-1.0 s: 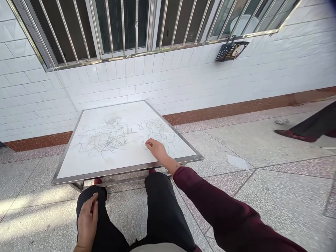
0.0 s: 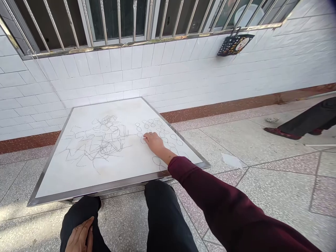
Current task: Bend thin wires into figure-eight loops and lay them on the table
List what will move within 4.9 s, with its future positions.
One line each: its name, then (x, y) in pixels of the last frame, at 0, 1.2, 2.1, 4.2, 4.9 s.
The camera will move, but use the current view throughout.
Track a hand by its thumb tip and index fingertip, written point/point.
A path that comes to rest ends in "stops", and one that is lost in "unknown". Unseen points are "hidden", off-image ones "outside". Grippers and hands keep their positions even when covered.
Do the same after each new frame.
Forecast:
thin bendable wire: hidden hidden hidden (88, 161) (113, 199)
left hand: (91, 229)/(94, 218) (90, 230)/(94, 219) (90, 229)/(93, 218) (87, 172)/(87, 164) (106, 216)/(112, 198)
right hand: (145, 138)/(143, 138) (140, 138)/(141, 136) (137, 157)/(132, 157) unknown

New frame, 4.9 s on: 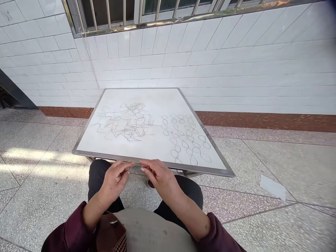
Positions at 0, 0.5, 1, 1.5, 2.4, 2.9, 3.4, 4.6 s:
thin bendable wire: (136, 164) (135, 176) (134, 177) (133, 182) (137, 180) (138, 179) (138, 174) (137, 175)
left hand: (129, 171)/(135, 163) (133, 180)/(135, 167) (126, 177)/(129, 168) (133, 185)/(135, 172) (133, 183)/(135, 168) (135, 192)/(135, 169) (138, 179)/(134, 161) (140, 182)/(136, 167)
right hand: (144, 167)/(140, 164) (143, 178)/(137, 178) (144, 180)/(140, 180) (139, 185)/(135, 186) (145, 181)/(140, 181) (145, 179)/(142, 179) (146, 175)/(143, 176) (145, 174)/(141, 174)

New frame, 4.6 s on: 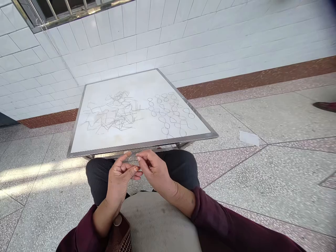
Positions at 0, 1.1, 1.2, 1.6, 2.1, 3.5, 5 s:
thin bendable wire: (133, 160) (133, 162) (134, 162) (135, 162) (131, 163) (125, 158) (128, 162)
left hand: (137, 165)/(131, 153) (134, 166)/(134, 164) (135, 166)/(135, 165) (136, 168)/(137, 164) (133, 165)/(125, 152) (126, 161)/(118, 150) (128, 164)/(122, 153)
right hand: (140, 157)/(137, 158) (140, 158)/(137, 159) (140, 159)/(137, 160) (139, 159)/(136, 159) (133, 165)/(130, 163) (133, 166)/(134, 167) (132, 165)/(134, 167)

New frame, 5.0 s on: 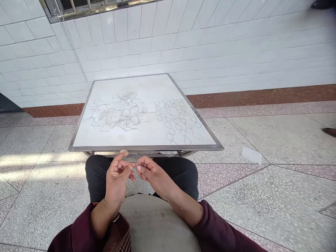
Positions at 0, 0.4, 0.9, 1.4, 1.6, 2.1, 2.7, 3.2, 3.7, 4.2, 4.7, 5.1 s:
thin bendable wire: (132, 162) (135, 167) (138, 169) (138, 169) (136, 170) (136, 170) (133, 167) (133, 169) (132, 167) (126, 167) (127, 168) (131, 167)
left hand: (132, 164)/(126, 153) (137, 167)/(125, 151) (141, 170)/(130, 153) (140, 168)/(131, 154) (139, 168)/(129, 154) (141, 175)/(131, 156) (138, 175)/(133, 159) (135, 174)/(132, 159) (133, 171)/(126, 156) (125, 165)/(117, 155) (126, 166)/(119, 156) (133, 169)/(125, 156)
right hand: (136, 165)/(137, 168) (141, 164)/(132, 160) (146, 166)/(134, 169) (142, 163)/(133, 168) (139, 168)/(132, 167) (137, 169)/(134, 171) (135, 167)/(131, 170) (136, 165)/(133, 168) (137, 164)/(134, 163) (129, 175)/(132, 172) (131, 174)/(132, 172) (133, 169)/(131, 169)

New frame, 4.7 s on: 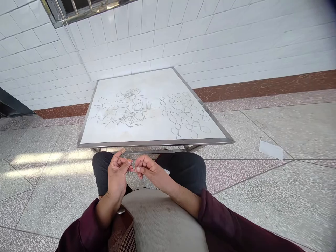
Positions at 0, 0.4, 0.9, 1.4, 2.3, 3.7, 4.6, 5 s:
thin bendable wire: (132, 161) (136, 160) (136, 161) (136, 161) (137, 163) (140, 167) stops
left hand: (131, 159)/(124, 150) (138, 162)/(130, 150) (134, 162)/(132, 153) (136, 162)/(136, 159) (140, 165)/(136, 157) (144, 174)/(141, 156) (145, 172)/(141, 156) (143, 170)/(139, 157)
right hand: (135, 166)/(137, 165) (138, 162)/(136, 162) (139, 162)/(137, 163) (137, 165)/(137, 163) (139, 162)/(136, 162) (140, 162)/(142, 166) stops

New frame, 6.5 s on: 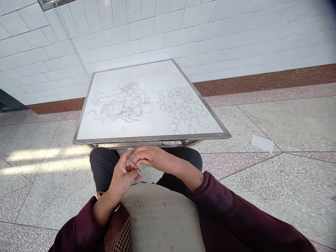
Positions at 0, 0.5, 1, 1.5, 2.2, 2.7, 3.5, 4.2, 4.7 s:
thin bendable wire: (135, 162) (133, 160) (133, 161) (134, 161) (133, 161) (133, 161) (126, 159) (128, 158) (131, 152)
left hand: (141, 169)/(134, 151) (138, 167)/(131, 150) (137, 167)/(130, 151) (138, 168)/(132, 153) (135, 167)/(129, 152) (135, 166)/(128, 152) (126, 159)/(118, 148) (128, 158)/(121, 148) (126, 156)/(121, 147)
right hand: (135, 161)/(136, 168) (135, 156)/(133, 161) (136, 155)/(134, 159) (135, 157)/(134, 162) (137, 156)/(134, 155) (137, 154)/(134, 156) (130, 162)/(131, 164) (132, 161)/(132, 164) (137, 155)/(136, 156)

